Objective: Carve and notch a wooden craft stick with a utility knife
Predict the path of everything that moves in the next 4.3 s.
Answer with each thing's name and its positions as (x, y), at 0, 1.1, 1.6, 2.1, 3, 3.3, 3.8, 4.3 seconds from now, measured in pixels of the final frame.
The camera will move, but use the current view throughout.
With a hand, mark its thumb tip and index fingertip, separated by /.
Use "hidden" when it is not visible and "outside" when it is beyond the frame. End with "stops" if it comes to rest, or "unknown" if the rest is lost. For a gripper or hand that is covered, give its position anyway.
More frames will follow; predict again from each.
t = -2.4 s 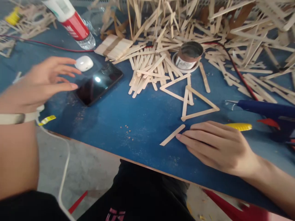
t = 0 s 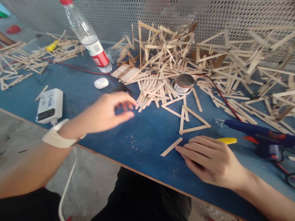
wooden craft stick with a cut end: (171, 147) (171, 147) (171, 147) (171, 147) (167, 116) (170, 118) (170, 120) (170, 123)
black smartphone: (121, 90) (114, 96) (111, 92) (109, 99) stops
left hand: (133, 114)/(135, 108) (113, 103)/(103, 84) (117, 100)/(101, 82) (124, 108)/(116, 96) (166, 114)/(170, 118) (172, 119)/(168, 120) (171, 121)/(171, 126) (171, 126)/(169, 131)
right hand: (186, 152)/(177, 150) (177, 155)/(170, 148) (178, 157)/(172, 149) (177, 151)/(166, 143) (178, 120)/(179, 122) (177, 120)/(178, 122) (176, 124)/(174, 124) (176, 126)/(177, 134)

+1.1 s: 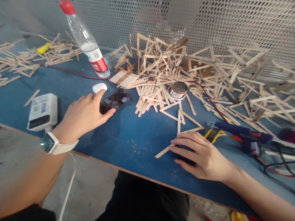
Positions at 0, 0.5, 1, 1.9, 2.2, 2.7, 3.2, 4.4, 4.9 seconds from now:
wooden craft stick with a cut end: (164, 151) (164, 151) (164, 151) (168, 120) (170, 122) (171, 124) (171, 127) (172, 125) (174, 125)
left hand: (113, 108)/(104, 89) (118, 106)/(101, 88) (126, 113)/(117, 101) (166, 118)/(170, 122) (172, 122)/(168, 124) (171, 124)/(170, 129) (172, 129)/(169, 134) (176, 125)/(161, 130) (177, 124)/(163, 131)
right hand: (177, 157)/(171, 150) (178, 158)/(172, 150) (177, 152)/(167, 146) (177, 123)/(178, 125) (176, 124)/(177, 125) (176, 127)/(173, 127) (175, 129)/(176, 136) (174, 126)/(174, 137) (176, 125)/(175, 137)

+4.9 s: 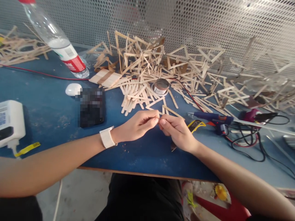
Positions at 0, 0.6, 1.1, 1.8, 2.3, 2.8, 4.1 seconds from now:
wooden craft stick with a cut end: (159, 119) (160, 116) (160, 116) (161, 116) (161, 116) (162, 119) (165, 114)
left hand: (161, 119)/(150, 127) (158, 115)/(150, 124) (160, 115)/(154, 123) (164, 117)/(152, 125) (166, 117)/(153, 125) (165, 122)/(156, 128) (166, 123)/(163, 121)
right hand: (161, 119)/(162, 131) (167, 118)/(165, 128) (166, 117)/(165, 126) (162, 118)/(165, 129) (162, 118)/(165, 130) (163, 121)/(163, 129) (168, 116)/(166, 117)

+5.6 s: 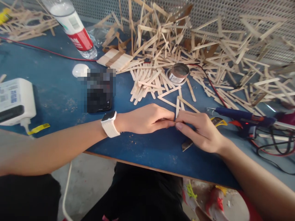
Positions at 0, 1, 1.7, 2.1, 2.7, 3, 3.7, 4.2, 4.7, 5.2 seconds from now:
left hand: (176, 125)/(165, 129) (175, 130)/(167, 134) (174, 126)/(166, 131) (173, 126)/(167, 132) (171, 124)/(164, 131) (169, 121)/(165, 129) (170, 120)/(163, 128) (172, 119)/(170, 119) (175, 123)/(171, 123) (176, 124)/(175, 124)
right hand: (177, 124)/(179, 131) (173, 127)/(173, 136) (176, 124)/(182, 134) (175, 124)/(179, 133) (173, 123)/(179, 133) (174, 122)/(176, 131) (175, 121)/(178, 129) (176, 119)/(181, 129) (175, 120)/(184, 132) (177, 119)/(185, 133)

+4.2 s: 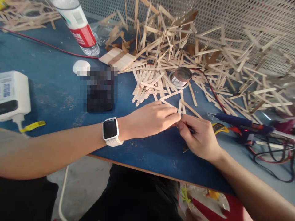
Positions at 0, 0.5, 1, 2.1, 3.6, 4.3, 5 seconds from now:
wooden craft stick with a cut end: (178, 123) (177, 125) (177, 125) (175, 124) (176, 127) (176, 119) (180, 117)
left hand: (174, 122)/(171, 122) (177, 127)/(173, 127) (179, 129)/(177, 128) (176, 128)/(172, 127) (178, 131)/(173, 131) (178, 123)/(174, 124) (178, 124)/(176, 124)
right hand: (178, 123)/(183, 134) (177, 124)/(186, 137) (180, 123)/(186, 137) (178, 126)/(184, 136) (177, 125)/(186, 138) (178, 121)/(179, 124) (179, 119)/(179, 119)

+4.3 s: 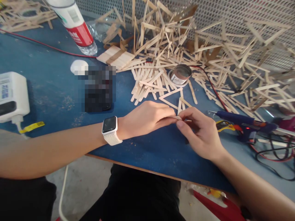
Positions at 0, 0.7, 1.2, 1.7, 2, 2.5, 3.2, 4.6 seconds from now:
wooden craft stick with a cut end: (176, 117) (179, 116) (176, 126) (177, 124) (177, 117) (179, 120) (179, 120) (182, 123)
left hand: (178, 122)/(173, 123) (177, 123)/(175, 123) (183, 118)/(178, 121) (183, 115)/(176, 119) (179, 120)/(173, 123) (180, 123)/(170, 127) (183, 123)/(175, 130) (184, 128)/(179, 132)
right hand: (177, 120)/(178, 123) (179, 117)/(179, 118) (178, 119)/(180, 122) (176, 119)/(178, 121) (179, 120)/(178, 122) (179, 122)/(184, 133) (179, 120)/(181, 135) (182, 123)/(182, 137)

